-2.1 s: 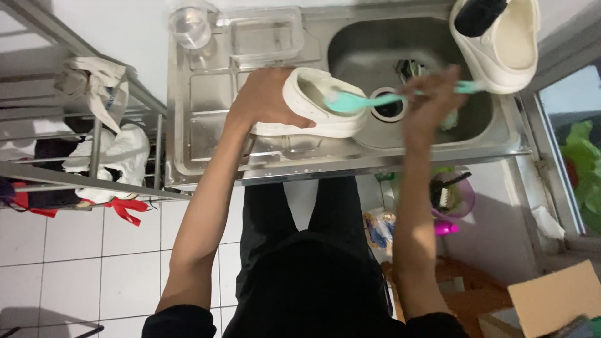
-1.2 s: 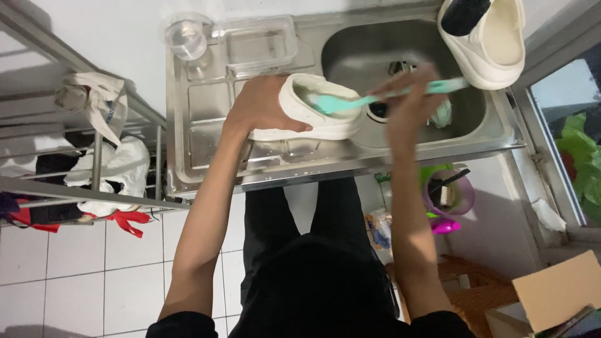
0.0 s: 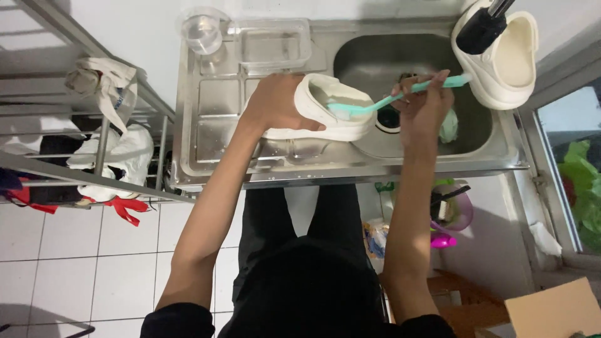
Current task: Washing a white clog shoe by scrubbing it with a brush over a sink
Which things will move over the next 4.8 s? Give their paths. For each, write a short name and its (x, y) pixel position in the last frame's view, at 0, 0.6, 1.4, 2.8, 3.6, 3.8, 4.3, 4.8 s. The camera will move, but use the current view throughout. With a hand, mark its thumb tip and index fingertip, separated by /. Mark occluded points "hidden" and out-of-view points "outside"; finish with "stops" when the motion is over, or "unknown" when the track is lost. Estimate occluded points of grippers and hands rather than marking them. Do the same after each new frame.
mint green long-handled brush: (398, 95) (394, 92) (364, 77) (392, 80) (350, 85) (356, 87) (360, 95) (355, 82)
left hand: (328, 129)/(320, 94) (320, 129)/(330, 85) (319, 130)/(322, 89) (326, 130)/(319, 84) (303, 138)/(295, 83) (297, 140)/(297, 88) stops
right hand: (440, 69)/(416, 78) (433, 64)/(407, 75) (384, 52)/(362, 71) (418, 52)/(400, 72) (380, 48)/(376, 63) (385, 53)/(379, 83) (398, 66)/(389, 85) (367, 56)/(380, 64)

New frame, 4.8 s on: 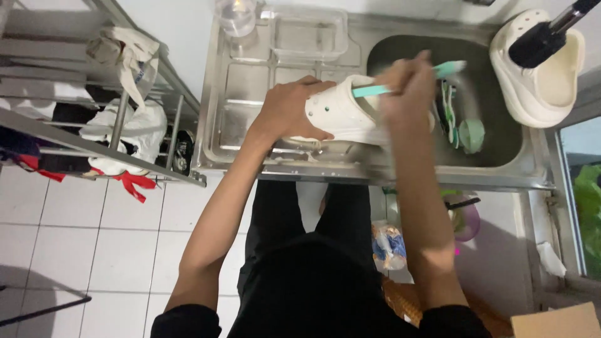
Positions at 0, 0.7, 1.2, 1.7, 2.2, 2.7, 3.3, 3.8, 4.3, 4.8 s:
white clog shoe: (342, 113) (347, 115) (346, 115) (346, 114) (362, 116) (361, 114) (344, 124) (344, 122) (342, 117) (338, 116)
mint green long-handled brush: (393, 85) (395, 90) (396, 94) (394, 91) (439, 102) (420, 104) (396, 114) (425, 118) (413, 111) (404, 107)
left hand: (329, 140)/(335, 85) (334, 140)/(338, 84) (334, 141)/(339, 85) (336, 142)/(342, 84) (378, 138)/(385, 95) (379, 134)/(374, 83) (360, 154)/(364, 98) (356, 151)/(363, 99) (354, 148)/(361, 91) (355, 145)/(359, 89)
right hand: (409, 60)/(422, 71) (427, 50)/(416, 76) (425, 55)/(418, 86) (418, 52)/(408, 78) (499, 76)/(459, 105) (469, 76)/(440, 107) (430, 115)/(392, 144) (489, 105)/(465, 116) (465, 91)/(437, 119) (465, 103)/(439, 104)

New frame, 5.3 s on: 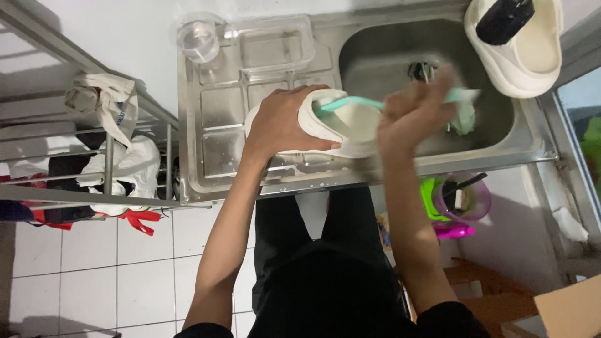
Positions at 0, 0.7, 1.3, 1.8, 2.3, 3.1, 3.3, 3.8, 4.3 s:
mint green long-handled brush: (393, 104) (385, 110) (375, 111) (395, 107) (390, 113) (390, 113) (390, 112) (378, 112) (370, 102)
right hand: (443, 76)/(431, 103) (443, 95)/(419, 107) (427, 91)/(405, 116) (441, 83)/(431, 109) (432, 95)/(415, 126) (413, 98)/(414, 112) (408, 97)/(409, 122) (372, 96)/(384, 121) (406, 67)/(394, 102)

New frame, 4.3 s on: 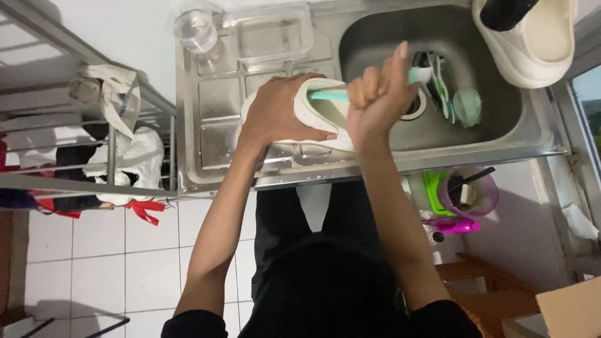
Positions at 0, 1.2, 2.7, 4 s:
mint green long-handled brush: (364, 92) (382, 86) (387, 85) (388, 74)
right hand: (402, 54)/(390, 91) (398, 55)/(393, 80) (426, 55)/(427, 84) (418, 41)/(418, 70)

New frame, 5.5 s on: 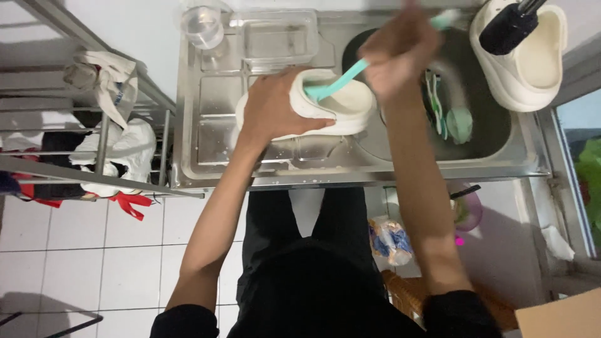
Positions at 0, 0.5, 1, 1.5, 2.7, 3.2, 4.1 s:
mint green long-handled brush: (374, 56) (373, 43) (375, 44) (375, 59) (378, 75) (372, 82) (372, 70)
right hand: (411, 11)/(411, 44) outside/(403, 29) outside/(413, 21) (399, 7)/(412, 47) (413, 36)/(422, 69) (415, 40)/(417, 74) (392, 33)/(394, 70)

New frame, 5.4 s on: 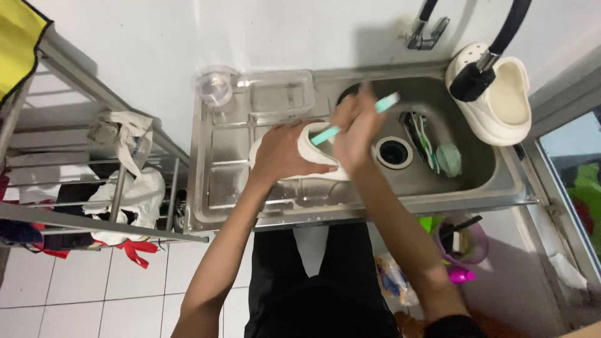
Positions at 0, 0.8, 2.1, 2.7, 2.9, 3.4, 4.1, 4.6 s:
white clog shoe: (309, 152) (304, 154) (295, 156) (295, 153) (294, 154) (299, 154) (300, 155) (296, 151)
mint green long-handled brush: (347, 125) (371, 114) (354, 122) (350, 120) (364, 110) (388, 123) (378, 143) (364, 137)
left hand: (336, 174)/(324, 125) (323, 167)/(314, 125) (313, 179)/(308, 132) (314, 177)/(302, 129) (314, 178)/(302, 128) (314, 179)/(306, 133) (318, 179)/(304, 128) (315, 174)/(303, 125)
right hand: (369, 82)/(368, 109) (394, 69)/(389, 102) (377, 83)/(377, 116) (369, 80)/(370, 111) (394, 67)/(392, 101) (412, 92)/(416, 104) (399, 108)/(393, 130) (396, 105)/(376, 124)

